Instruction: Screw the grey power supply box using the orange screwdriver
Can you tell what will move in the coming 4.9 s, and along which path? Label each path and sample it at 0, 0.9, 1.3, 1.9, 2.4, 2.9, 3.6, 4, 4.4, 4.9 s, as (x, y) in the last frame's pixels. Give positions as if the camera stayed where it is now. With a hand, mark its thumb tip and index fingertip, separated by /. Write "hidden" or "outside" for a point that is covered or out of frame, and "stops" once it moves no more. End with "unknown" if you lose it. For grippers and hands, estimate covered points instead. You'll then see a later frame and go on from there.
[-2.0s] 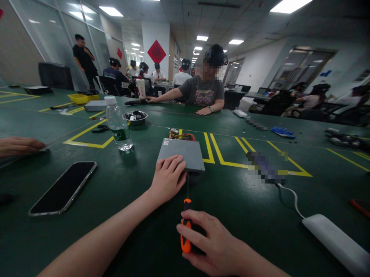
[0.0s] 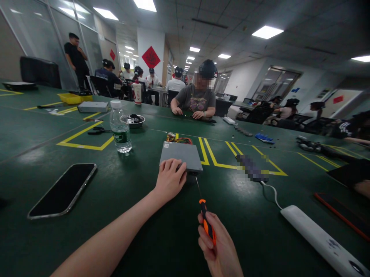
orange and black screwdriver: (204, 211) (203, 206) (205, 206) (209, 206) (210, 206) (205, 207) (210, 204) stops
right hand: (207, 211)/(202, 218) (208, 211)/(203, 211) (207, 213)/(206, 212) (214, 212)/(208, 210) (216, 213)/(211, 211) (209, 214)/(204, 210) (219, 212)/(209, 212) (211, 215)/(213, 206) (210, 213)/(217, 205) (206, 214)/(212, 208)

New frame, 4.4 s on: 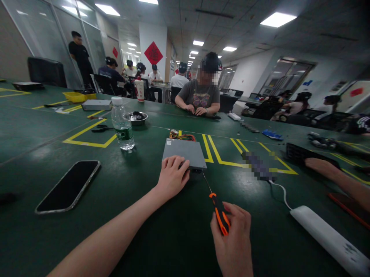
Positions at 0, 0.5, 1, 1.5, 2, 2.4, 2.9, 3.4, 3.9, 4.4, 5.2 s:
orange and black screwdriver: (216, 202) (213, 202) (216, 202) (204, 202) (200, 203) (199, 201) (205, 198) (199, 200) (200, 201) (202, 199) (200, 202)
right hand: (214, 213)/(222, 204) (210, 214)/(216, 207) (216, 214)/(218, 208) (206, 215)/(206, 207) (199, 216)/(203, 203) (200, 217)/(196, 201) (204, 215)/(207, 197) (199, 218)/(198, 201) (198, 217)/(202, 206) (202, 218)/(203, 206) (199, 219)/(204, 203)

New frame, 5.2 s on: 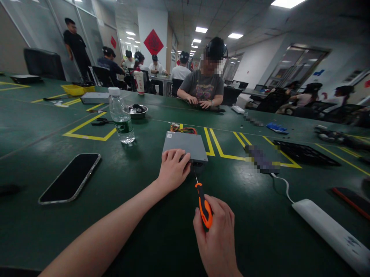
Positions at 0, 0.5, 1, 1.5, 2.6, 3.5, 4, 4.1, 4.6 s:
orange and black screwdriver: (200, 195) (201, 194) (221, 197) (219, 196) (215, 196) stops
right hand: (199, 211)/(204, 196) (201, 209)/(204, 200) (224, 212)/(227, 205) (223, 210)/(225, 203) (213, 212)/(219, 203) (214, 214)/(218, 206) (216, 215)/(220, 208) (217, 214)/(221, 207) (219, 213)/(219, 212)

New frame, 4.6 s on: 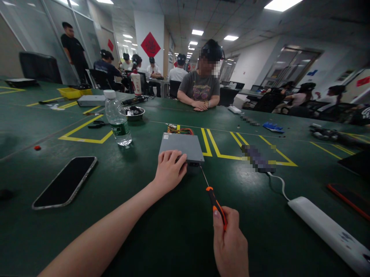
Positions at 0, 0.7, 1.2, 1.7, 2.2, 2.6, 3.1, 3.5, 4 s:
orange and black screwdriver: (212, 197) (210, 197) (208, 198) (201, 198) (198, 197) (196, 197) (188, 198) stops
right hand: (214, 212)/(216, 212) (208, 213)/(218, 203) (212, 207)/(210, 214) (204, 208)/(202, 214) (201, 207)/(200, 211) (190, 211)/(196, 208) (186, 200)/(183, 203) (188, 198)/(182, 199) (190, 195)/(184, 200)

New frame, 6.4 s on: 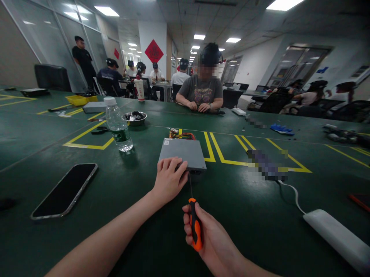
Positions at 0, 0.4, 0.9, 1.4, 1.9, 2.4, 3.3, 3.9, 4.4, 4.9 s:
orange and black screwdriver: (193, 210) (194, 210) (195, 210) (195, 210) (195, 210) (196, 210) (211, 212) stops
right hand: (193, 202)/(186, 208) (195, 203)/(188, 208) (197, 203)/(187, 206) (196, 203)/(189, 207) (195, 202)/(192, 207) (196, 201)/(191, 208) (211, 204)/(205, 212) (211, 203)/(205, 211) (207, 205)/(202, 209) (210, 205)/(206, 212)

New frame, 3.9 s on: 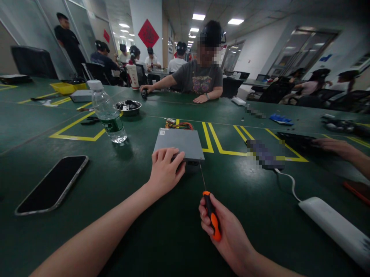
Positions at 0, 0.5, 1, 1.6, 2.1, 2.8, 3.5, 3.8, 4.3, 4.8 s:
orange and black screwdriver: (208, 202) (205, 202) (208, 202) (209, 202) (202, 206) (204, 206) (206, 204) (205, 205) (206, 204) (200, 206)
left hand: (183, 163)/(184, 155) (183, 164)/(184, 156) (183, 163)/(184, 155) (181, 164)/(185, 155) (176, 167)/(179, 158) stops
right hand: (209, 194)/(202, 202) (204, 196)/(199, 200) (208, 196)/(203, 203) (207, 195)/(205, 202) (202, 199)/(194, 203) (204, 201)/(202, 208) (208, 196)/(200, 202) (204, 200)/(198, 204) (209, 205)/(204, 203) (198, 219)/(200, 203)

